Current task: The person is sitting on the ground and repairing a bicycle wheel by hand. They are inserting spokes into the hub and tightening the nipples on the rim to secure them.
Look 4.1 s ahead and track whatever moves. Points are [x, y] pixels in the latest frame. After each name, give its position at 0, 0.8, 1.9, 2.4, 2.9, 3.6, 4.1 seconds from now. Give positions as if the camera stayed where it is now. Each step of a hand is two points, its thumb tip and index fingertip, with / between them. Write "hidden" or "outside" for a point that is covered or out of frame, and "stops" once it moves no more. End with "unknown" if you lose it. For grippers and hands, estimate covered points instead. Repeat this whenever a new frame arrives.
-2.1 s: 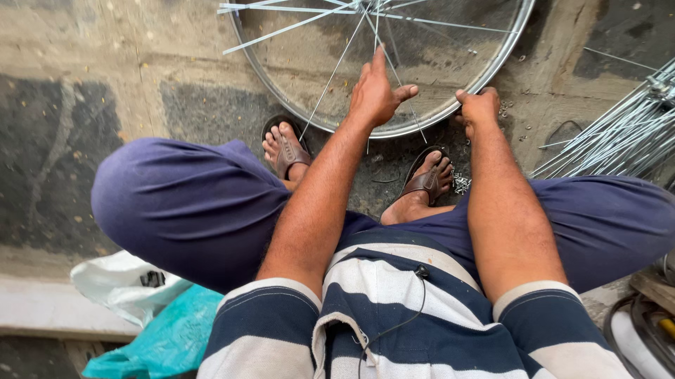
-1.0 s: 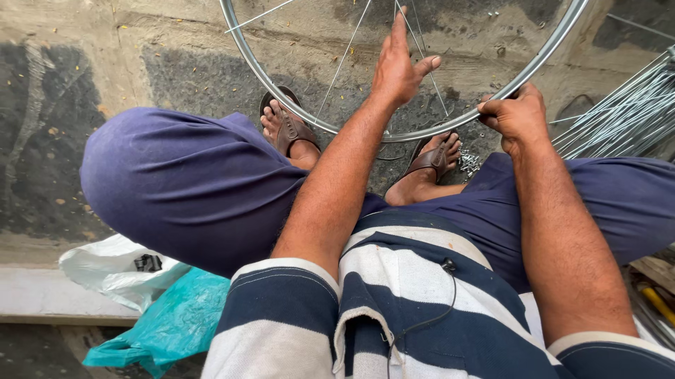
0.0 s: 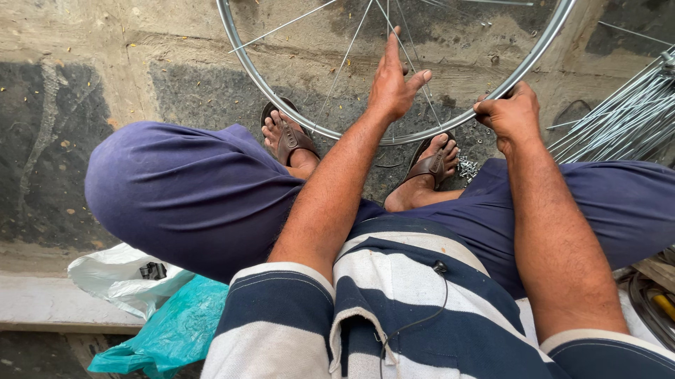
bicycle wheel with silver rim, hub and spokes: [394, 8] [377, 15] outside outside outside outside [363, 6]
left hand: [429, 75]/[393, 28] [437, 82]/[404, 56] [411, 92]/[440, 73] [421, 90]/[448, 71] [427, 79]/[451, 62] [427, 79]/[454, 59] [424, 77]/[452, 55]
right hand: [481, 106]/[496, 90] [478, 88]/[489, 70] [535, 163]/[539, 158] [532, 126]/[529, 135] [536, 102]/[542, 92] [483, 115]/[500, 103] [484, 113]/[497, 102]

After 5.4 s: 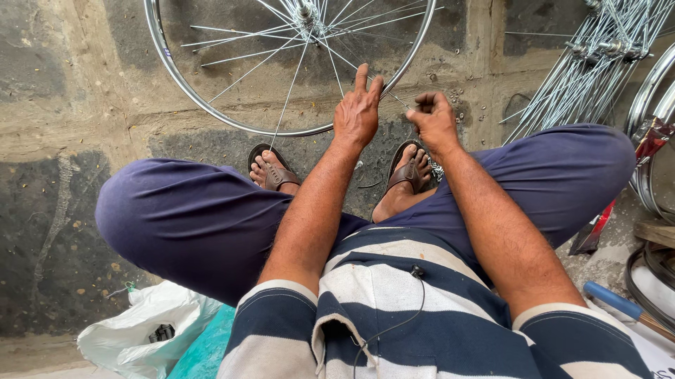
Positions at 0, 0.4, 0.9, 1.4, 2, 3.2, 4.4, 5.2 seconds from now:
bicycle wheel with silver rim, hub and spokes: [297, 17] [295, 14] [298, 29] [305, 36] [304, 51] [304, 20] [303, 29] [300, 33]
left hand: [360, 101]/[378, 76] [359, 99]/[377, 74] [381, 111]/[364, 119] [390, 120]/[375, 103] [376, 114]/[373, 95] [394, 100]/[392, 93] [397, 100]/[391, 100] [387, 94]/[382, 83]
right hand: [416, 107]/[419, 100] [416, 98]/[416, 96] [433, 72]/[437, 75] [460, 140]/[460, 131] [421, 160]/[413, 156] [431, 123]/[435, 122] [407, 96]/[408, 90] [416, 117]/[415, 112]

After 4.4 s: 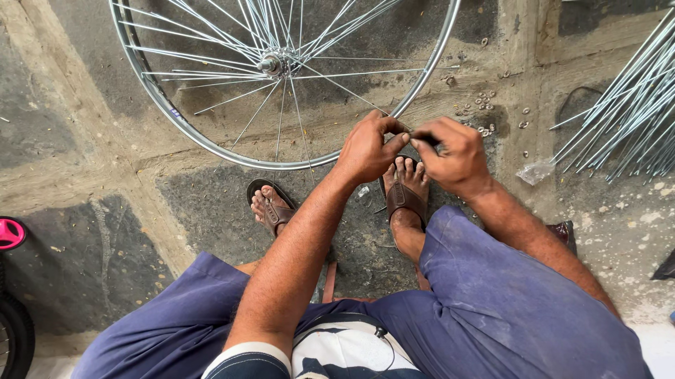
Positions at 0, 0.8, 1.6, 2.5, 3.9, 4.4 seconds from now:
left hand: [407, 140]/[402, 134] [397, 126]/[392, 108] [398, 126]/[392, 111] [404, 136]/[405, 114] [246, 76]/[248, 68] [201, 69]/[203, 58]
right hand: [419, 139]/[420, 133] [439, 145]/[438, 137] [439, 136]/[443, 122] [434, 132]/[437, 124] [411, 144]/[410, 124] [415, 144]/[419, 124]

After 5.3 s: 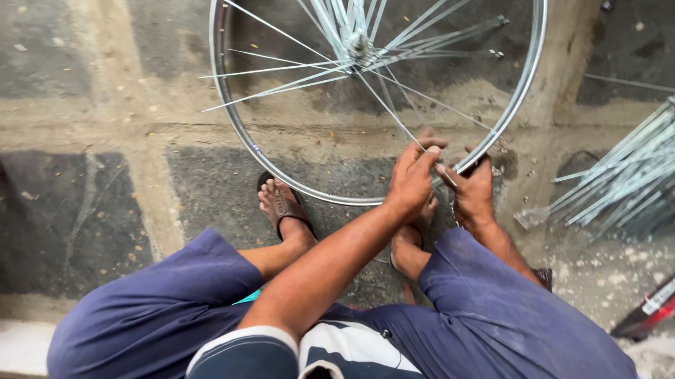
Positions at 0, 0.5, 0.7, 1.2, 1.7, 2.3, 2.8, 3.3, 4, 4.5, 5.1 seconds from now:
bicycle wheel with silver rim, hub and spokes: [367, 51] [371, 56] [367, 58] [349, 86] [350, 78] [351, 72] [346, 76] [354, 80] [355, 70] [355, 70] [354, 91]
left hand: [432, 151]/[439, 145] [440, 174]/[433, 176] [437, 174]/[431, 178] [438, 172]/[433, 172] [438, 171]/[433, 170] [436, 168]/[429, 168] [434, 166]/[427, 167] [436, 165]/[428, 167] [438, 166]/[432, 171] [446, 179]/[437, 179] [447, 173]/[437, 173]
right hand: [443, 164]/[466, 142] [517, 141]/[519, 138] [509, 145]/[512, 141] [501, 162]/[505, 158] [454, 212]/[456, 213] [479, 192]/[478, 186] [469, 195]/[471, 188] [447, 188]/[462, 185] [449, 186]/[461, 184] [483, 160]/[486, 156] [481, 172]/[481, 171]

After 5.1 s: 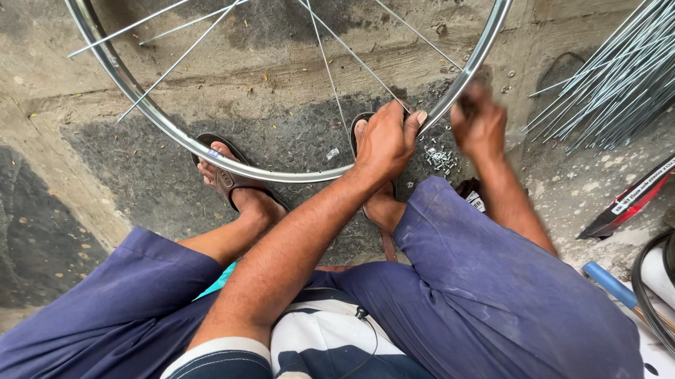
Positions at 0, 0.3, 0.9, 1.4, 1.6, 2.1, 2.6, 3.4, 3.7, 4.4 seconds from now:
bicycle wheel with silver rim, hub and spokes: [287, 13] outside outside outside outside outside outside outside outside outside
left hand: [420, 116]/[409, 115] [424, 116]/[409, 115] [425, 118]/[411, 119] [428, 116]/[411, 117] [431, 118]/[418, 114] [436, 114]/[423, 112] [435, 108]/[415, 116] [381, 134]/[364, 106] [403, 134]/[395, 129] [419, 114]/[409, 118]
right hand: [458, 103]/[458, 102] [431, 144]/[438, 146] [459, 126]/[458, 119] [447, 123]/[451, 112] [450, 116]/[454, 107] [455, 110]/[456, 99] [459, 109]/[460, 98] [467, 102]/[469, 91] [468, 96]/[474, 82] [427, 138]/[444, 134]

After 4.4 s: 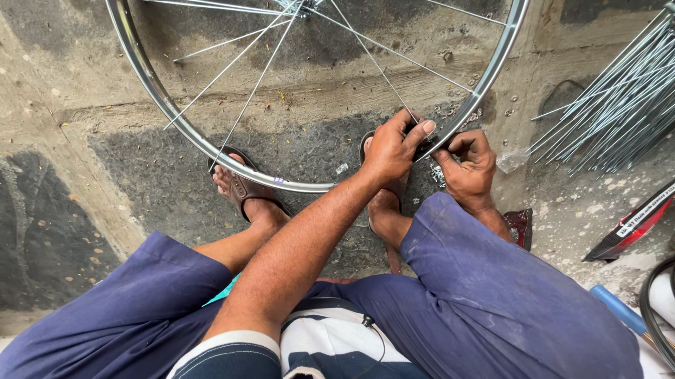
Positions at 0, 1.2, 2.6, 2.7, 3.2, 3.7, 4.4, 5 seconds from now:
bicycle wheel with silver rim, hub and spokes: [312, 15] outside [303, 16] [300, 17] [303, 8] outside outside outside
left hand: [430, 126]/[419, 130] [439, 141]/[429, 138] [436, 134]/[422, 133] [431, 133]/[412, 135] [435, 134]/[425, 128] [432, 133]/[418, 129] [440, 123]/[422, 120] [270, 38]/[272, 36]
right hand: [436, 148]/[453, 146] [484, 85]/[480, 95] [469, 149]/[461, 146] [466, 161]/[460, 160] [448, 161]/[457, 168] [443, 165]/[452, 163] [465, 135]/[464, 125] [483, 117]/[486, 105]

